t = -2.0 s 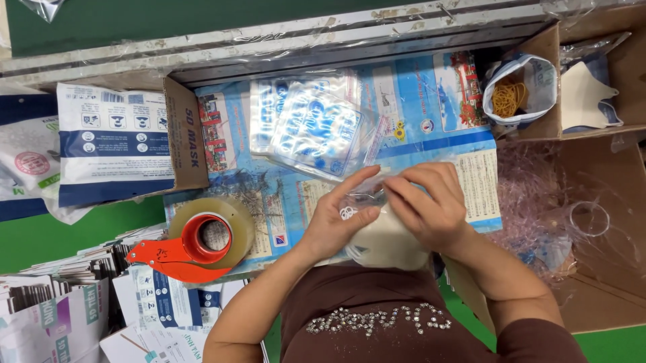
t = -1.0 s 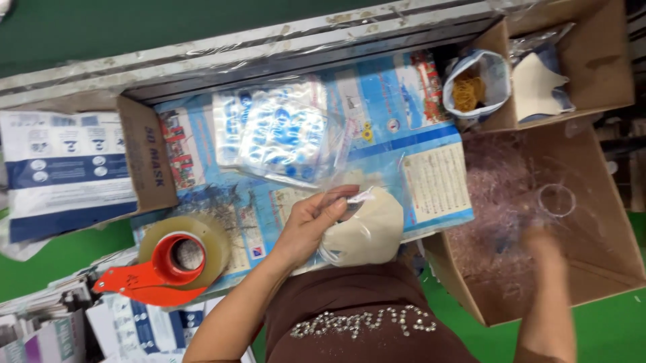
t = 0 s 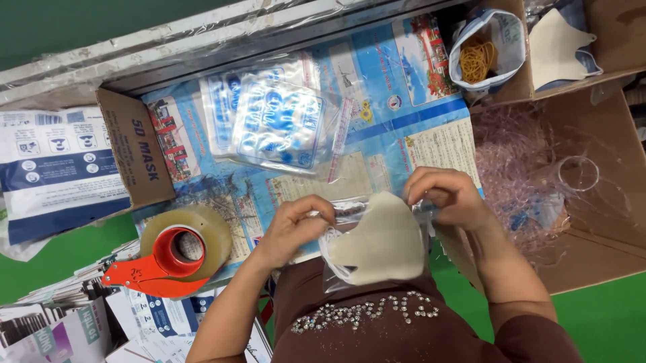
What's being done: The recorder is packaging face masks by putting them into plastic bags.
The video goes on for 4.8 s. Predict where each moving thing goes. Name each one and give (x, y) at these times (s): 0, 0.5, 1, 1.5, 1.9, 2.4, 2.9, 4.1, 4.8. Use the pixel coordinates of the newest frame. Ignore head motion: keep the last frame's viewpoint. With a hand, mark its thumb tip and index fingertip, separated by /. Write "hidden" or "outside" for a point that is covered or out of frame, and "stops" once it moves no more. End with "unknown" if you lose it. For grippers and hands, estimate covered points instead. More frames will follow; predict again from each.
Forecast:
clear bag of cream masks: (378, 242) (318, 202) outside outside outside outside outside hidden hidden
stack of cream face masks: hidden hidden outside outside outside outside outside (463, 176) (335, 216)
left hand: (323, 225)/(330, 221) (315, 172)/(310, 166) (378, 161)/(385, 151) (344, 155)/(348, 147) (348, 169)/(350, 160) (367, 180)/(373, 171) (366, 179)/(370, 172) (309, 231)/(316, 161) (342, 221)/(342, 198)
right hand: (426, 206)/(418, 205) (432, 138)/(436, 122) (403, 143)/(402, 131) outside outside outside outside (364, 206)/(366, 169) (352, 212)/(351, 183)

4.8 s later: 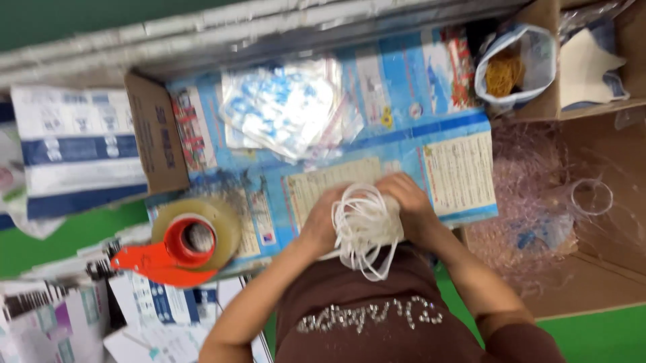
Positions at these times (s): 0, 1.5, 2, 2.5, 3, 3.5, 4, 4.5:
stack of cream face masks: (367, 224) (363, 133) (373, 167) (369, 236) (343, 243) (352, 228) (358, 264) (351, 223)
clear plastic bag: hidden (291, 106) (315, 186) (343, 230) (356, 231) (361, 213) (371, 242) (358, 209)
left hand: (364, 225)/(366, 203) (311, 116)/(309, 113) (346, 188)/(342, 181) (360, 228)/(358, 206) (359, 233)/(353, 201) (353, 197)/(332, 196) (362, 218)/(359, 171) (337, 204)/(333, 168)
right hand: (374, 217)/(377, 189) (357, 150)/(356, 133) (381, 173)/(372, 158) (371, 220)/(370, 189) (377, 224)/(373, 212) (403, 189)/(410, 167) (365, 191)/(362, 174) (572, 142)/(549, 139)

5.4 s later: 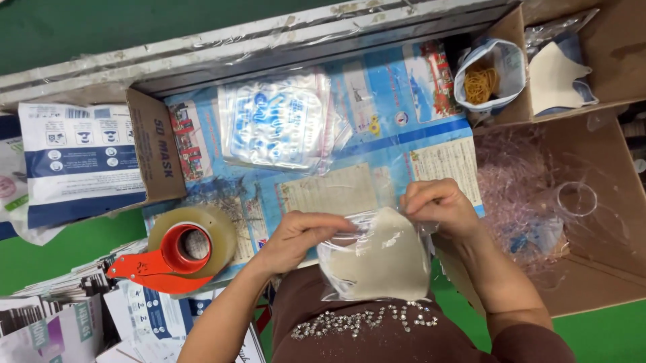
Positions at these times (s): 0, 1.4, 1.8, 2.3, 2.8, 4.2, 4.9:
stack of cream face masks: (378, 257) outside outside outside outside hidden hidden
clear plastic bag: (378, 255) outside outside outside outside hidden hidden
stack of cream face masks: hidden outside outside outside outside (346, 187) (348, 206)
left hand: (332, 228)/(348, 223) (394, 199)/(399, 190) (392, 199)/(396, 193) (392, 195)/(396, 189) (390, 193)/(393, 187) (350, 200)/(332, 146) (366, 234)/(361, 205)
right hand: (414, 216)/(410, 210) (403, 144)/(406, 136) (403, 147)/(405, 140) (404, 142)/(406, 135) (388, 122)/(401, 96) (361, 194)/(365, 145) (368, 223)/(372, 182)

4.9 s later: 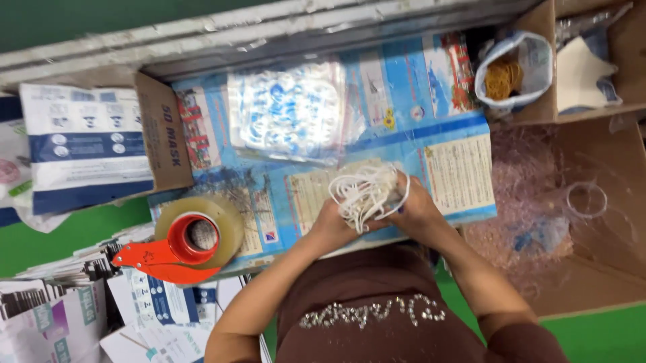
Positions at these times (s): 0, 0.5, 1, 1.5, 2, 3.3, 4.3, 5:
stack of cream face masks: (367, 197) (367, 200) (358, 191) (392, 222) (393, 197) (376, 222) (353, 196) (368, 232)
clear plastic bag: hidden hidden hidden hidden hidden (342, 245) (353, 196) (364, 223)
left hand: (379, 225)/(376, 196) (361, 221)/(362, 197) (356, 204)/(358, 192) (375, 233)/(383, 198) (357, 181)/(359, 172) (385, 225)/(391, 205) (352, 190)/(340, 191) (358, 201)/(352, 155)
right hand: (380, 213)/(387, 172) (439, 163)/(439, 153) (376, 189)/(377, 178) (378, 214)/(379, 179) (379, 193)/(373, 166) (384, 225)/(362, 219) (436, 172)/(441, 175) (416, 142)/(423, 134)

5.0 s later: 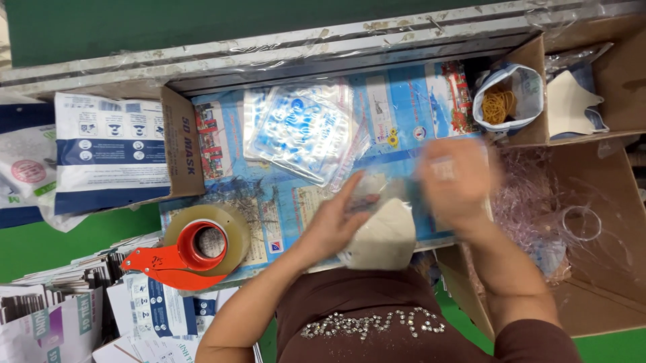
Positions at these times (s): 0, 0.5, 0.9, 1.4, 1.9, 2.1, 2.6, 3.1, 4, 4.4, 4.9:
stack of cream face masks: (382, 237) (394, 235) (410, 246) (406, 251) (204, 104) (169, 88) (28, 23) stops
clear plastic bag: (380, 228) (390, 232) (402, 246) (399, 256) (195, 103) (164, 84) (47, 11) stops
stack of cream face masks: hidden hidden hidden hidden hidden hidden hidden outside outside (347, 181) (418, 216)
left hand: (367, 213)/(362, 168) (369, 201)/(383, 189) (373, 214)/(389, 202) (348, 238)/(354, 235) (244, 144)/(243, 136) (300, 140)/(295, 130) (402, 204)/(407, 200) (401, 208)/(406, 204) (381, 196)/(367, 153) (348, 199)/(341, 176) (287, 176)/(353, 187)
right hand: (425, 156)/(432, 149) (509, 240)/(518, 241) (424, 218)/(418, 212) (425, 227)/(422, 220) (380, 206)/(376, 199) (372, 218)/(369, 210) (395, 59)/(402, 38) (384, 11)/outside outside (387, 216)/(392, 148) (377, 218)/(379, 188)

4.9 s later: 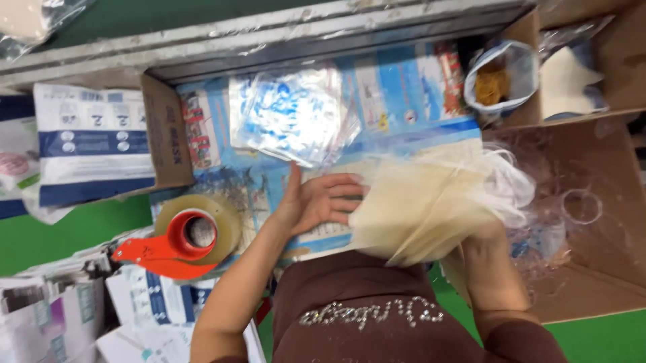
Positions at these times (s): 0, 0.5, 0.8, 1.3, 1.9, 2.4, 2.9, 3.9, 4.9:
stack of cream face masks: (429, 207) (373, 211) (382, 213) (381, 242) (366, 131) (379, 155) (378, 225) (377, 212) (376, 239)
clear plastic bag: hidden hidden hidden hidden (292, 115) (306, 168) (348, 240) (376, 202) (376, 230)
left hand: (293, 168)/(360, 178) (373, 223)/(375, 200) (374, 227)/(377, 202) (376, 235)/(384, 218) (318, 123)/(317, 122) (341, 176)/(344, 172) (389, 234)/(387, 216) (361, 206)/(352, 180) (371, 219)/(364, 167)
right hand: (385, 210)/(387, 178) (374, 209)/(383, 175) (376, 209)/(379, 180) (372, 227)/(364, 192) (354, 148)/(361, 132) (369, 168)/(367, 154) (367, 237)/(362, 208) (407, 172)/(419, 149) (381, 174)/(383, 161)

